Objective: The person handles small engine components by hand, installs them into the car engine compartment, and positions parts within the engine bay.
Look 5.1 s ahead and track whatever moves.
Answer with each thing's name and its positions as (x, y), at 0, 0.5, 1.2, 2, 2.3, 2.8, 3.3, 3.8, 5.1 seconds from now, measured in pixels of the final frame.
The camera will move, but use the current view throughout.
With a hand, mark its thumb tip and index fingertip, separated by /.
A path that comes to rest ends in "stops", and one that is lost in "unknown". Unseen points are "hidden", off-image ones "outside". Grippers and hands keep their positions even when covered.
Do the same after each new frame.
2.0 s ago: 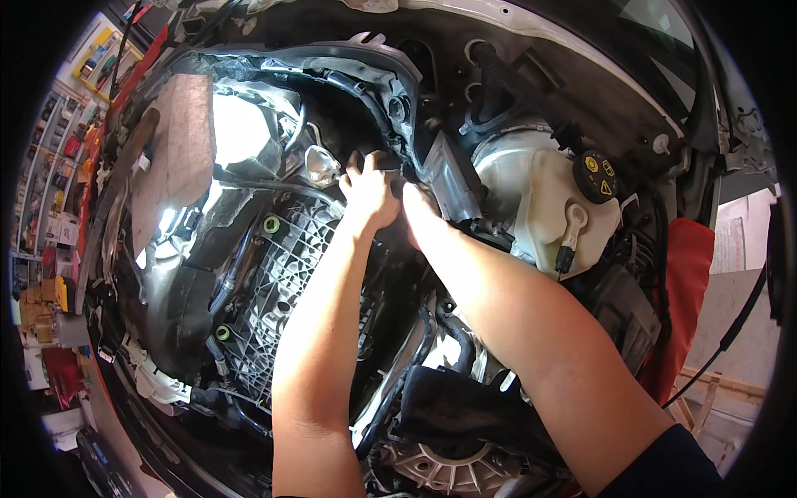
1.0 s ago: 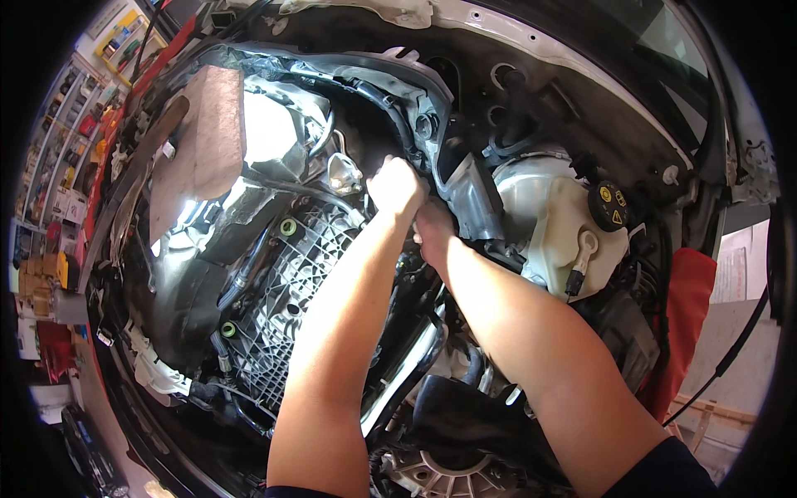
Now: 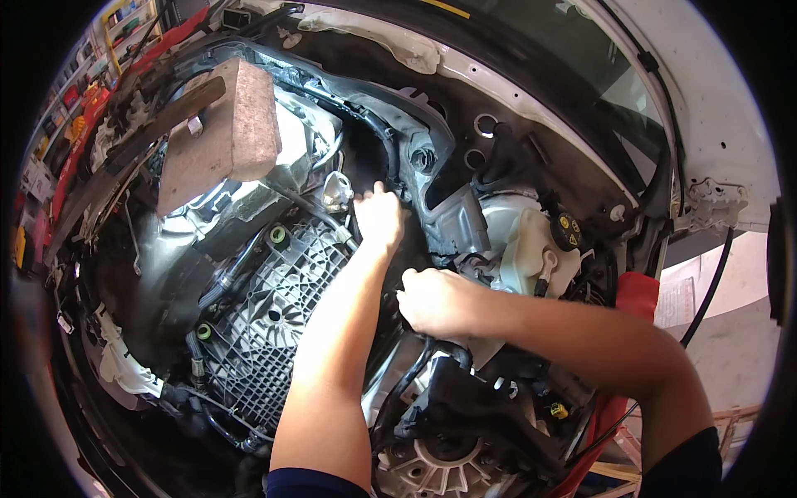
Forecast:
left hand: (401, 214)/(384, 209) (400, 217)/(389, 209) (398, 215)/(388, 213) (397, 213)/(389, 212) (399, 208)/(393, 210) (394, 214)/(388, 207) (395, 213)/(386, 209) (392, 214)/(387, 215) (399, 335)/(400, 310)
right hand: (410, 307)/(415, 301) (410, 309)/(420, 299) (421, 315)/(417, 310) (416, 312)/(418, 304) (413, 314)/(419, 301) (413, 314)/(419, 303) (414, 312)/(420, 300) (418, 303)/(418, 287) (419, 321)/(356, 234)

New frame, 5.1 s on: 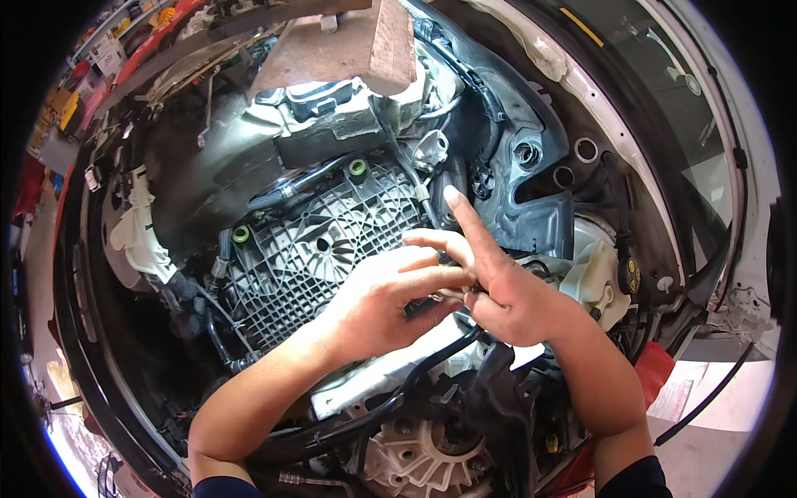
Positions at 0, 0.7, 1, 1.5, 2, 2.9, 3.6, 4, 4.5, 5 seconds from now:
small metal bolt: (446, 296) (438, 270) (445, 230) (443, 240) (453, 243) (451, 245) hidden hidden hidden hidden
left hand: (458, 306)/(473, 280) (446, 256)/(459, 232) (439, 239)/(450, 206) (439, 250)/(449, 232) (442, 252)/(452, 236) (446, 254)/(453, 240) (439, 420)/(465, 386) unknown
right hand: (479, 300)/(458, 189) (466, 253)/(460, 225) (479, 226)/(481, 225) (479, 241)/(480, 236) (475, 244)/(474, 238) (478, 243)/(476, 242) (529, 354)/(501, 355) unknown

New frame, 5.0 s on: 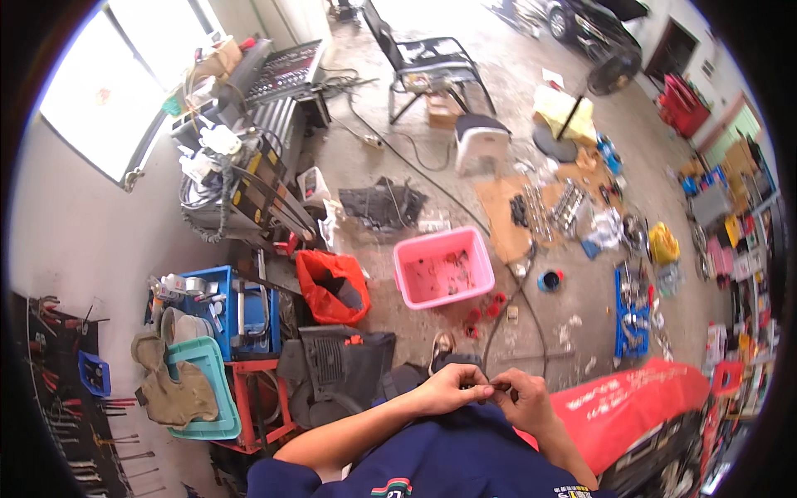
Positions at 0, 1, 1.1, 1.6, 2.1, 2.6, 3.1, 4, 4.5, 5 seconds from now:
small metal bolt: (483, 386) (293, 184) (293, 180) (312, 154) hidden hidden hidden (406, 51) (510, 111) (603, 188)
chrome bit socket: hidden hidden hidden hidden hidden hidden (264, 93) (397, 42) (459, 111) (588, 175)
left hand: (490, 390)/(486, 394) (290, 178)/(291, 181) (288, 176)/(290, 178) (307, 150)/(311, 150) (292, 85)/(290, 90) (306, 82)/(306, 83) (297, 79)/(297, 82) (401, 54)/(398, 58) (513, 115)/(506, 114) (597, 189)/(593, 196)
right hand: (495, 392)/(497, 384) (513, 288)/(512, 287) (521, 300)/(519, 300) (487, 170)/(488, 174) (436, 46)/(436, 48) (270, 89)/(265, 87) (264, 96)/(262, 95) (396, 45)/(400, 45) (458, 113)/(461, 116) (586, 166)/(596, 190)

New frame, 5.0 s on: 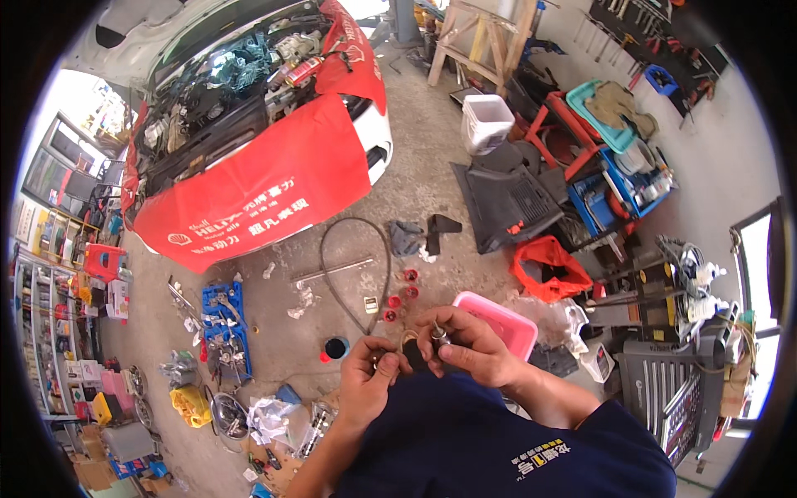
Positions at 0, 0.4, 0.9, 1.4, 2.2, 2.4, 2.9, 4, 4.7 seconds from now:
small metal bolt: (377, 362) (312, 153) (338, 44) (409, 9) hidden hidden hidden hidden hidden
chrome bit socket: (440, 337) (355, 171) (352, 46) (418, 10) hidden hidden hidden hidden hidden
left hand: (394, 352)/(394, 346) (308, 151)/(330, 148) (338, 41)/(351, 44) (414, 8)/(418, 9) (343, 9)/(348, 12) (326, 10)/(330, 15) (321, 8)/(320, 15) (254, 62)/(253, 66) (259, 66)/(259, 67)
right hand: (444, 352)/(418, 322) (347, 185)/(344, 163) (343, 51)/(356, 42) (422, 6)/(418, 13) (340, 6)/(334, 11) (308, 14)/(305, 25) (312, 18)/(315, 19) (293, 21)/(295, 21) (296, 18)/(299, 20)

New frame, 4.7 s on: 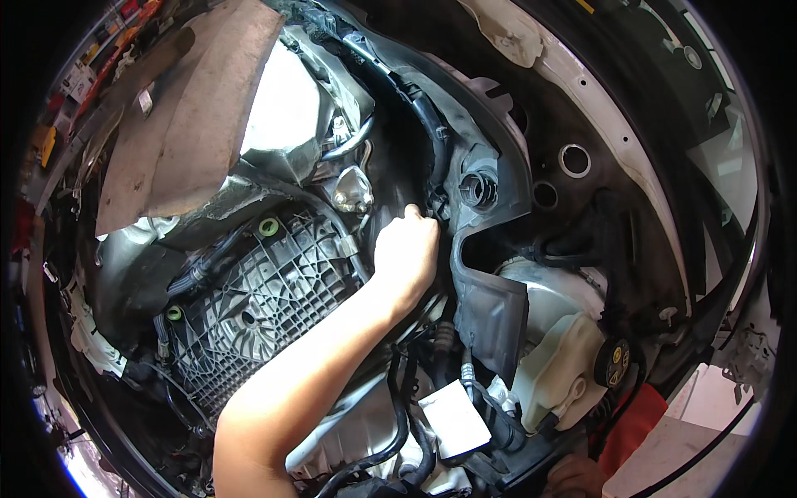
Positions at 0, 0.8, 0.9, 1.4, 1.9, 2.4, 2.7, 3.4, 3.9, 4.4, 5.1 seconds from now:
left hand: (420, 241)/(418, 238) (432, 234)/(426, 240) (423, 230)/(420, 235) (435, 240)/(431, 237) (430, 227)/(423, 221) (423, 225)/(419, 225) (423, 229)/(417, 231) (442, 232)/(439, 229) (463, 197)/(463, 191) (448, 209)/(451, 205) (445, 222)/(434, 212)
right hand: (571, 489)/(555, 494) (563, 485)/(552, 490) (562, 484)/(551, 489) (564, 480)/(552, 486) (564, 479)/(552, 485) (563, 481)/(551, 487) (565, 479)/(554, 486) (592, 445)/(566, 472) (56, 273)/(77, 257) (96, 216)/(99, 205) (616, 444)/(609, 443)

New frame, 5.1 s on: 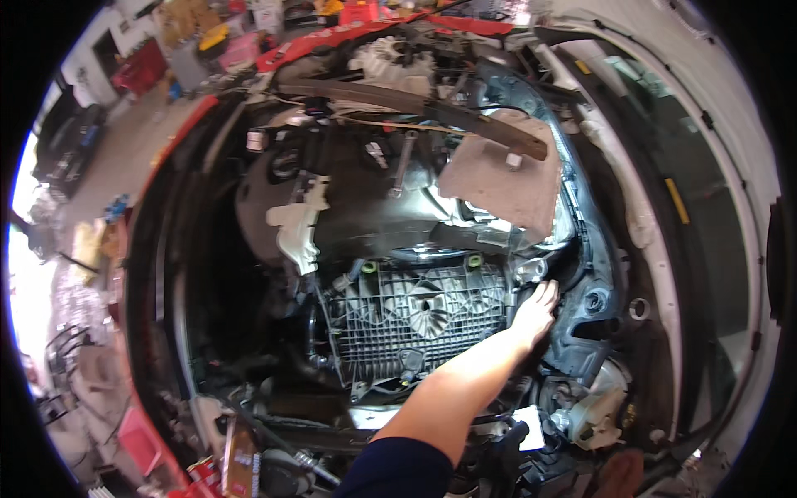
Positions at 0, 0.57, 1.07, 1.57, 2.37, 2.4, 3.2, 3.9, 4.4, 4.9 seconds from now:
work lamp with long rusty handle: (503, 169) (503, 169) (503, 169) (503, 169) (503, 169) (503, 169) (503, 169) (496, 168) (462, 91) (466, 110)
left hand: (550, 315)/(546, 307) (536, 310)/(532, 315) (543, 318)/(540, 320) (532, 322)/(528, 320) (542, 320)/(538, 322) (542, 320)/(537, 322) (539, 325)/(536, 324) (394, 100)/(402, 71) (349, 98)/(323, 90) (347, 103)/(330, 89)
right hand: (618, 458)/(611, 461) (591, 465)/(575, 467) (588, 471)/(577, 469) (583, 474)/(575, 476) (594, 181)/(589, 179) (586, 170)/(580, 166) (568, 159)/(576, 159) (620, 333)/(625, 326) (592, 183)/(589, 175) (563, 168)/(567, 158)

